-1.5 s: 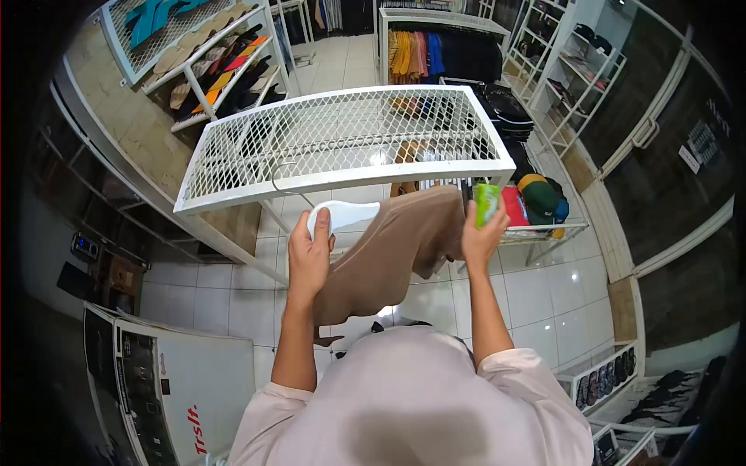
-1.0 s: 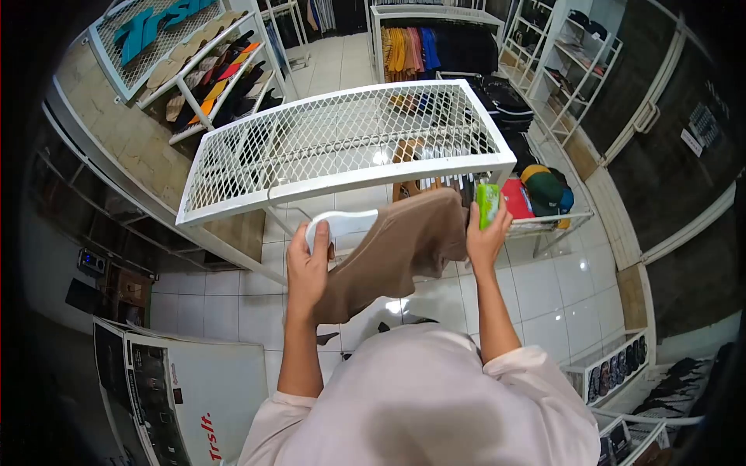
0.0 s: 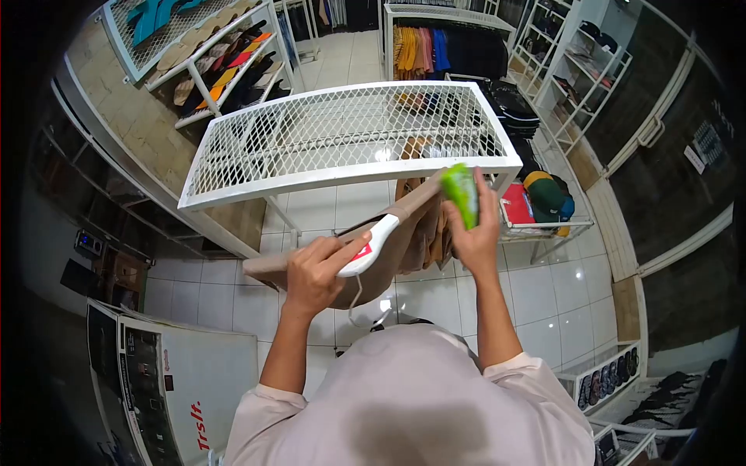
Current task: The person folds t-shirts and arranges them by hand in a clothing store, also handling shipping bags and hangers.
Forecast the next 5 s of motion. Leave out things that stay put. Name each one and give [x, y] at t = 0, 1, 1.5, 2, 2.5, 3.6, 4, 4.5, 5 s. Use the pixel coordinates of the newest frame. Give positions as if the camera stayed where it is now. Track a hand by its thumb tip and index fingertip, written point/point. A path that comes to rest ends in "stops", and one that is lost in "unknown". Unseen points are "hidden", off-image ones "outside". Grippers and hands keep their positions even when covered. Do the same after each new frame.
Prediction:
brown t-shirt on white hanger: [375, 247] [345, 256] [372, 253] [362, 261] [372, 272] [406, 221] [407, 212] [415, 205] [416, 200]
bright green lint brush: [462, 193] [417, 205] [444, 176] [466, 132] [471, 136] stops
left hand: [342, 260]/[367, 233] [348, 272]/[370, 253] [338, 271]/[354, 249] [339, 253]/[336, 245] [385, 250]/[373, 231] [406, 201]/[402, 195] [416, 208]/[405, 192] [428, 209]/[419, 190] [428, 218]/[421, 200]
right hand: [446, 204]/[477, 170] [416, 220]/[423, 182] [437, 184]/[451, 161] [463, 140]/[476, 123] [378, 297]/[383, 276] [406, 209]/[408, 197] [415, 214]/[416, 208] [439, 219]/[441, 206] [439, 222]/[440, 208]

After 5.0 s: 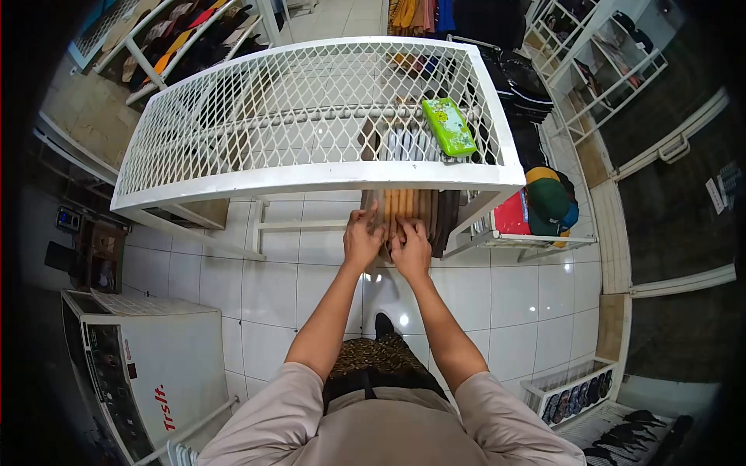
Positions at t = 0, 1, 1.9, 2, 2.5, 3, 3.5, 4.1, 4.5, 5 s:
left hand: [382, 226]/[376, 202] [385, 230]/[377, 204] [393, 239]/[389, 217] [393, 241]/[389, 218] [410, 240]/[421, 219] [405, 243]/[417, 222] [405, 269]/[420, 250] [503, 282]/[506, 268] [528, 270]/[524, 261] [526, 225]/[524, 222]
right hand: [395, 235]/[399, 216] [397, 245]/[406, 218] [410, 245]/[421, 218] [411, 245]/[425, 217] [424, 245]/[437, 217] [432, 243]/[438, 216] [440, 280]/[454, 257] [546, 296]/[551, 282] [569, 267]/[568, 257] [571, 238]/[570, 229]

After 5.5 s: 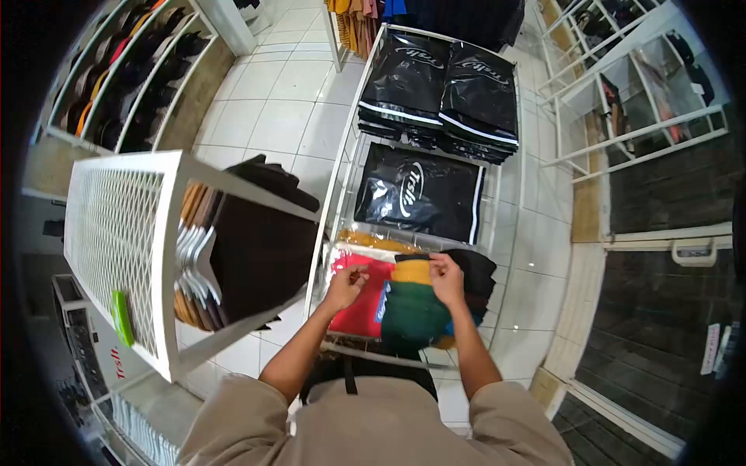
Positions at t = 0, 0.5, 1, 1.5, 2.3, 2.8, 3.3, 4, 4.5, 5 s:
black Trslt shipping bag: [418, 192] [422, 190] [432, 184] [428, 231] [208, 436] [167, 444] [94, 365] [62, 275] [82, 226] [72, 234]
left hand: [365, 278]/[365, 270] [368, 212]/[355, 205] [395, 195]/[392, 197] [388, 291]/[389, 276] [227, 446]/[220, 428] [187, 457]/[176, 445] [125, 395]/[124, 384] [48, 273]/[49, 265] [61, 224]/[62, 213] [67, 247]/[68, 246]
right hand: [433, 265]/[432, 256] [433, 232]/[439, 213] [442, 217]/[427, 234] [448, 212]/[445, 205] outside [150, 433]/[142, 422] [75, 353]/[72, 342] [50, 264]/[49, 254] [79, 292]/[85, 274] [77, 259]/[88, 256]

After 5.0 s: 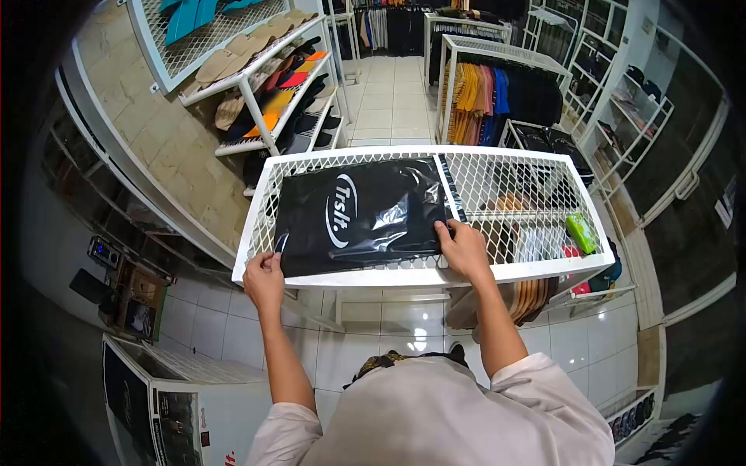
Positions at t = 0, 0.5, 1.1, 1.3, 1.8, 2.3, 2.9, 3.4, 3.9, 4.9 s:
black Trslt shipping bag: [364, 214] [359, 212] [356, 212] [351, 214] [344, 220] [320, 264] [320, 328] [258, 401] [195, 436] [112, 397]
left hand: [275, 255]/[269, 257] [276, 232]/[271, 238] [264, 232]/[263, 239] [257, 231]/[258, 238] [251, 240]/[241, 234] [246, 322]/[239, 317] [320, 397]/[302, 393] [242, 425]/[229, 400] outside/[178, 462] [93, 416]/[90, 413]
right hand: [440, 226]/[447, 230] [435, 223]/[440, 218] [478, 198]/[488, 201] [519, 196]/[530, 197] [431, 248]/[437, 249] [364, 278]/[362, 293] [329, 352]/[322, 348] [286, 403]/[264, 396] [170, 397]/[158, 391] [80, 350]/[77, 346]

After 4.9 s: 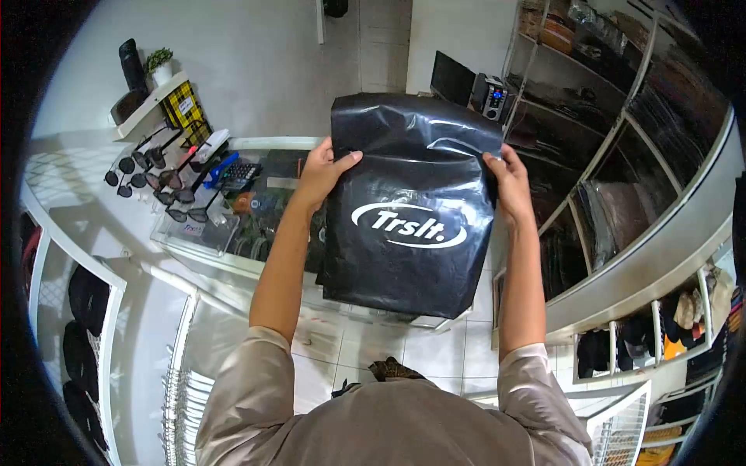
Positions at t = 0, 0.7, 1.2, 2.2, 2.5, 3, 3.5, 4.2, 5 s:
black Trslt shipping bag: [410, 207] [401, 225] stops
left hand: [359, 155]/[355, 138] [353, 181]/[347, 176] [337, 229]/[321, 220] [328, 268]/[321, 259] [324, 272]/[320, 262] [324, 280]/[318, 269] [329, 288]/[320, 271] [318, 283]/[320, 271] [519, 464]/[527, 456]
right hand: [486, 155]/[486, 143] [451, 180]/[462, 180] [449, 251]/[463, 241] [446, 294]/[466, 276] [450, 296]/[467, 277] [444, 303]/[462, 283] [441, 303]/[458, 286] [448, 303]/[458, 284] outside

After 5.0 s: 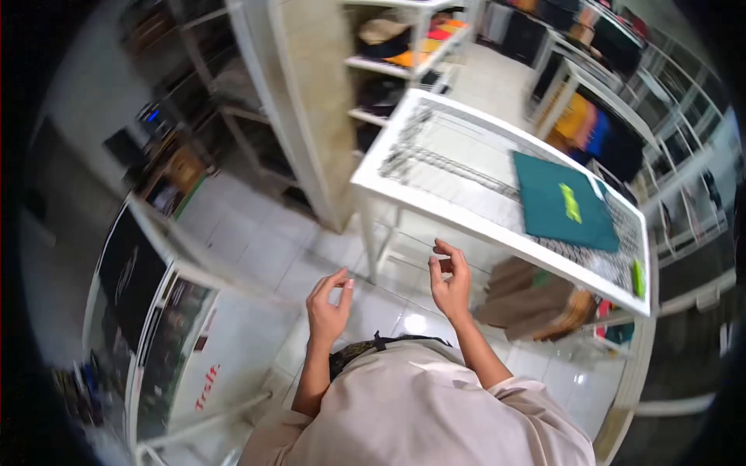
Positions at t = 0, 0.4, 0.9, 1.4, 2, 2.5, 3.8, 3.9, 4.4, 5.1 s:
dark green t-shirt with lime print: [564, 203] [564, 203] [573, 207] [574, 243] [573, 247] [557, 240] [570, 203] [574, 203] [567, 193] [583, 201]
left hand: [345, 282]/[342, 270] [502, 218]/[516, 211] [541, 217]/[543, 213] [559, 220]/[554, 213] [566, 210]/[556, 208] [557, 202]/[543, 201] [555, 219]/[534, 182] [553, 227]/[545, 181] [564, 175]/[539, 181] [587, 153]/[567, 145]
right hand: [434, 261]/[438, 245] [529, 272]/[533, 264] [538, 286]/[541, 280] [583, 297]/[591, 300] [613, 279]/[612, 281] [597, 250]/[596, 253] [607, 246]/[609, 234] [602, 258]/[614, 234] [604, 208]/[612, 206] [637, 202]/[632, 207]

